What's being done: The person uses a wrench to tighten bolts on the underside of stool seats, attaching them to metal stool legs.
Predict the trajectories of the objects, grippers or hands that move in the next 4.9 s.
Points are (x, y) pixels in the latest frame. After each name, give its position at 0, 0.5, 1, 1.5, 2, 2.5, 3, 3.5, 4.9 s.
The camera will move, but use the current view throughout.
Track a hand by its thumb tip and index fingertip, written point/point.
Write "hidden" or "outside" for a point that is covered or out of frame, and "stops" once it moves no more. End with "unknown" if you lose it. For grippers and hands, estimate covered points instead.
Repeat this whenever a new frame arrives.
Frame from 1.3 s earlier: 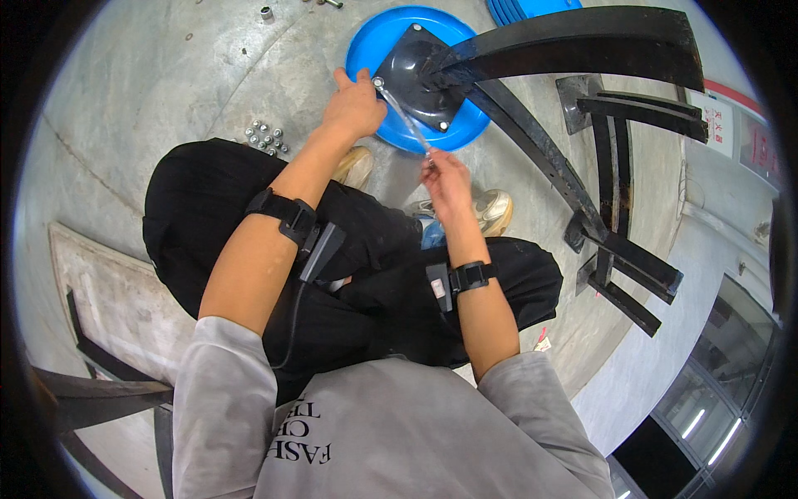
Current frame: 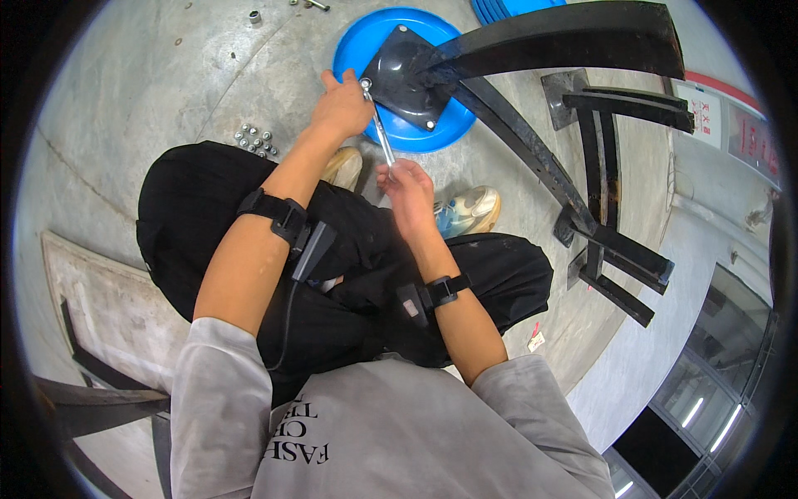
silver wrench: (379, 127) (396, 117) (433, 101) (382, 126) (385, 124) (408, 98) (395, 120) (377, 129) (384, 124)
right hand: (397, 165)/(395, 163) (435, 143)/(431, 144) (468, 125)/(462, 124) (402, 165)/(398, 160) (413, 160)/(410, 158) (458, 113)/(455, 114) (417, 162)/(414, 159) (392, 167)/(389, 164) (403, 163)/(401, 156)

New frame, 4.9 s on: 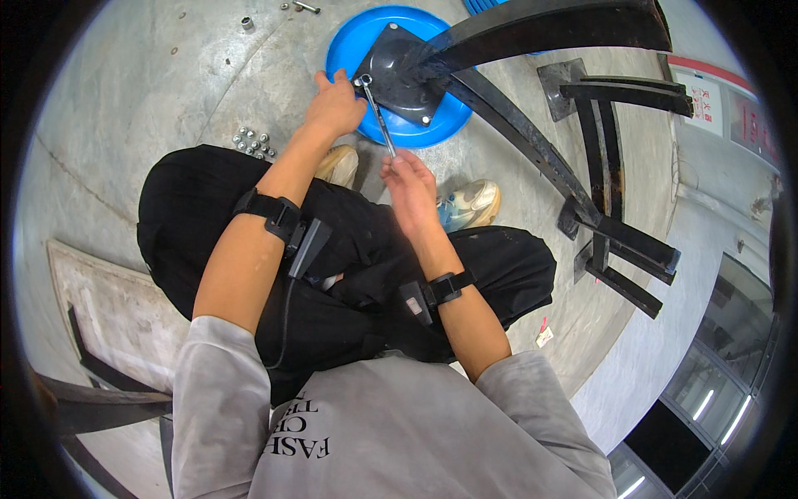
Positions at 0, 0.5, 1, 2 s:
silver wrench: (380, 121) (379, 127) (406, 93) (388, 113)
right hand: (401, 159)/(399, 153) (394, 163)/(394, 158) (456, 103)/(453, 104) (424, 146)/(422, 142)

